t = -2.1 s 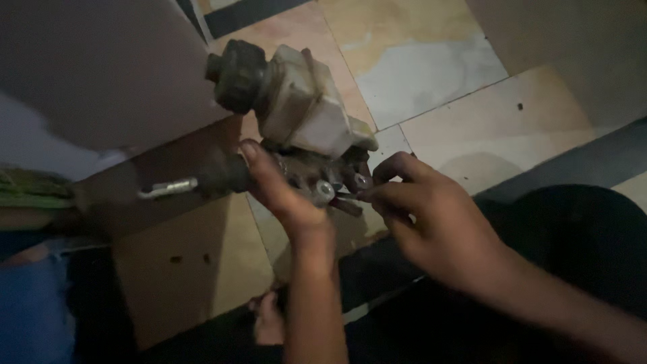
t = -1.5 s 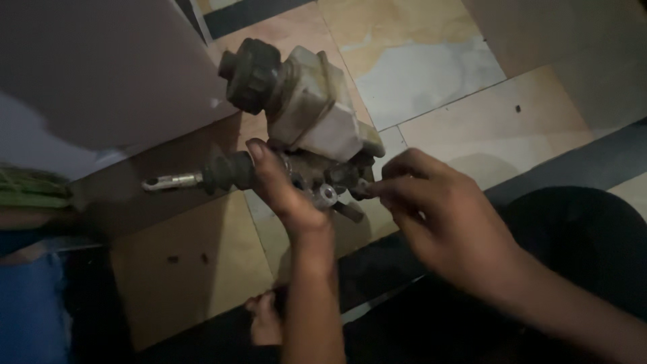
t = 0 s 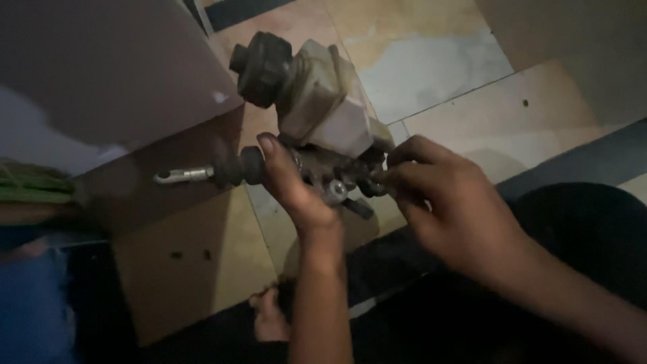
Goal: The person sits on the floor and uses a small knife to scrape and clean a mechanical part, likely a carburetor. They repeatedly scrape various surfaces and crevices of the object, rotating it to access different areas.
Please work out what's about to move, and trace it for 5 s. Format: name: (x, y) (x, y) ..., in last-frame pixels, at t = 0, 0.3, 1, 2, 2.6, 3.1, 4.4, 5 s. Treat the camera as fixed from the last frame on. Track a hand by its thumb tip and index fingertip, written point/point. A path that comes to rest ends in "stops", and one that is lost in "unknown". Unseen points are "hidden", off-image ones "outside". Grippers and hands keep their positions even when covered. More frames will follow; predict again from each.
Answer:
brake master cylinder with plastic reservoir: (329, 136) (332, 141) (334, 138) (326, 143) (332, 143) (343, 145) (304, 145) (295, 140)
small knife with orange handle: (378, 178) (377, 187) hidden (375, 193) (382, 178) (386, 184) (439, 102) hidden
left hand: (263, 146)/(288, 110) (281, 147)/(299, 130) (277, 144)/(302, 122) (251, 151)/(265, 111) (261, 153)/(292, 122) (284, 142)/(328, 110) (232, 161)/(253, 123) (237, 160)/(250, 120)
right hand: (408, 204)/(391, 193) (406, 208)/(385, 195) (387, 195)/(376, 187) (411, 204)/(379, 196) (409, 193)/(380, 181) (416, 199)/(387, 192) (450, 116)/(444, 106) (386, 190)/(395, 123)

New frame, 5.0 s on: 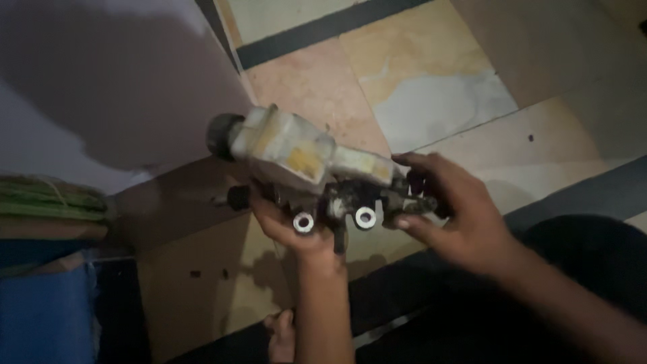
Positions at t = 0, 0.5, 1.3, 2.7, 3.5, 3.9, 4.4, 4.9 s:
brake master cylinder with plastic reservoir: (313, 174) (358, 156) (368, 194) (364, 158) (340, 197) (339, 197) (338, 203) (342, 198)
small knife with orange handle: hidden hidden (471, 175) (434, 154) (409, 196) (408, 197) (399, 202) (407, 197)
left hand: (260, 191)/(273, 154) (284, 167)/(302, 148) (317, 209)/(324, 200) (377, 182)/(368, 198) (350, 221)/(350, 235) (350, 217)/(352, 241) (355, 215)/(352, 234) (354, 218)/(348, 229)
right hand: (397, 223)/(404, 161) (443, 183)/(430, 153) (478, 187)/(458, 152) (448, 173)/(429, 154) (414, 214)/(398, 197) (406, 217)/(393, 196) (408, 220)/(397, 206) (412, 219)/(396, 199)

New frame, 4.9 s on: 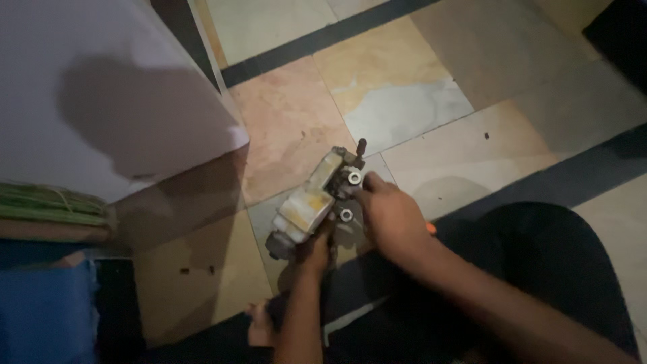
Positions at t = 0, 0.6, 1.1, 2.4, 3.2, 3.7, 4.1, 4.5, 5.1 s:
left hand: (330, 220)/(327, 230) (330, 216)/(330, 230) (332, 215)/(331, 231) (333, 215)/(321, 216) (333, 214)/(319, 218) (333, 217)/(330, 228) (334, 217)/(327, 223) (336, 217)/(329, 225) (336, 217)/(334, 236)
right hand: (366, 213)/(351, 197) (367, 215)/(356, 200) (368, 207)/(354, 196) (367, 203)/(360, 194) (375, 200)/(372, 193) (367, 202)/(363, 193) (364, 200)/(362, 191) (368, 204)/(357, 195) (367, 200)/(362, 192)

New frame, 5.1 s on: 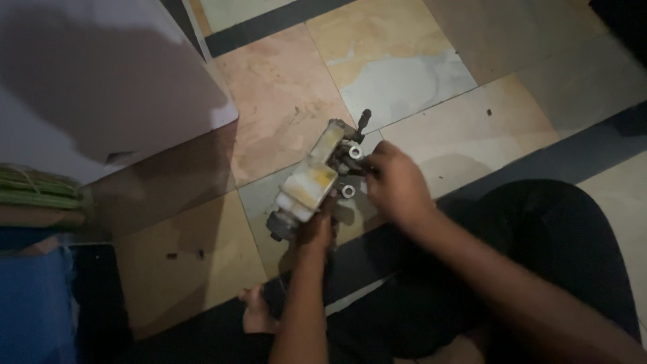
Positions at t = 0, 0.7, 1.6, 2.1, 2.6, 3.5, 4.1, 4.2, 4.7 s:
brake master cylinder with plastic reservoir: (319, 177) (318, 181) (325, 180) (329, 182) stops
small knife with orange handle: (368, 165) (366, 168) (360, 154) (362, 156) (364, 158) (365, 151) (363, 164) (364, 157) (365, 155)
left hand: (333, 195)/(331, 214) (332, 198)/(333, 224) (336, 195)/(330, 207) (340, 200)/(328, 201) (341, 204)/(332, 200) (339, 208)/(324, 209) (341, 208)/(329, 203) (341, 210)/(329, 203) (339, 216)/(331, 205)
right hand: (369, 176)/(363, 167) (367, 181)/(360, 170) (370, 162)/(355, 153) (374, 173)/(366, 164) (374, 174)/(363, 161) (370, 169)/(363, 157) (372, 175)/(366, 170) (369, 171)/(364, 163) (375, 169)/(366, 161)

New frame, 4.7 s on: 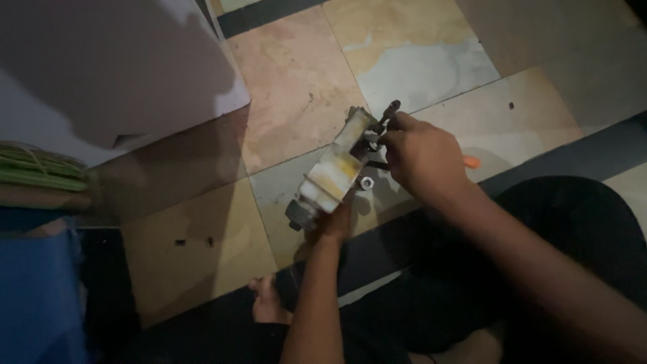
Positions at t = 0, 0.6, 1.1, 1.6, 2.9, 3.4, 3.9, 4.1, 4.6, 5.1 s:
brake master cylinder with plastic reservoir: (342, 167) (340, 168) (339, 169) (339, 172) (352, 173) (356, 170) (355, 172) (354, 170) (353, 168) (349, 174)
small knife with orange handle: (384, 140) (397, 139) (414, 142) (398, 137) (397, 149) (397, 147) (399, 151) (398, 143) (399, 141) (477, 147)
left hand: (346, 203)/(338, 192) (342, 203)/(333, 196) (342, 206)/(334, 199) (341, 205)/(334, 196) (345, 191)/(339, 180) (346, 190)/(339, 179) (348, 189)/(340, 179) (349, 189)/(339, 180) (350, 191)/(338, 182) (349, 198)/(336, 190)
right hand: (394, 155)/(385, 146) (391, 143)/(379, 136) (412, 146)/(400, 138) (395, 147)/(391, 143) (405, 158)/(402, 160) (408, 159)/(399, 155) (408, 158)/(395, 153) (406, 156)/(395, 149) (404, 156)/(395, 145) (479, 149)/(478, 135)

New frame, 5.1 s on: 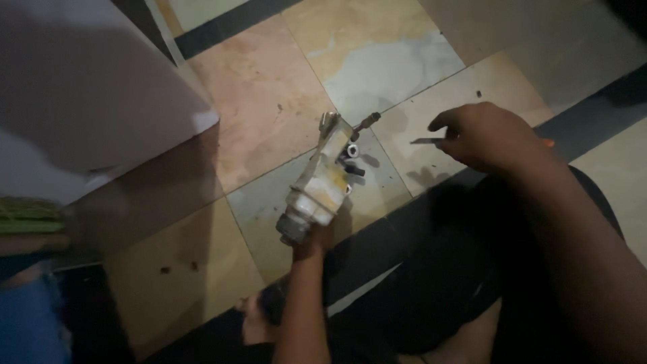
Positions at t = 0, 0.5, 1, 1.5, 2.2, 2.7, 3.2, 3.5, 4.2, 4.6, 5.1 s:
brake master cylinder with plastic reservoir: (325, 176) (293, 168) (304, 157) stops
small knife with orange handle: (439, 141) (426, 143) (386, 112) (370, 114) (369, 112) (370, 117) (357, 143) (362, 132) (367, 109) (365, 122) (365, 103)
left hand: (327, 200)/(314, 193) (312, 184)/(319, 191) (314, 163)/(326, 177) (311, 165)/(331, 173) (306, 175)/(329, 176) (307, 172)/(334, 177) (307, 176)/(332, 180) (306, 169)/(330, 169) (308, 174)/(324, 175) stops
right hand: (440, 143)/(439, 128) (427, 148)/(426, 140) (392, 115)/(391, 116) (374, 118)/(374, 118) (378, 124)/(367, 115) (377, 122)/(368, 113) (379, 157)/(365, 142) (380, 140)/(364, 127) (376, 119)/(370, 108) (373, 136)/(363, 118) (372, 117)/(367, 107)

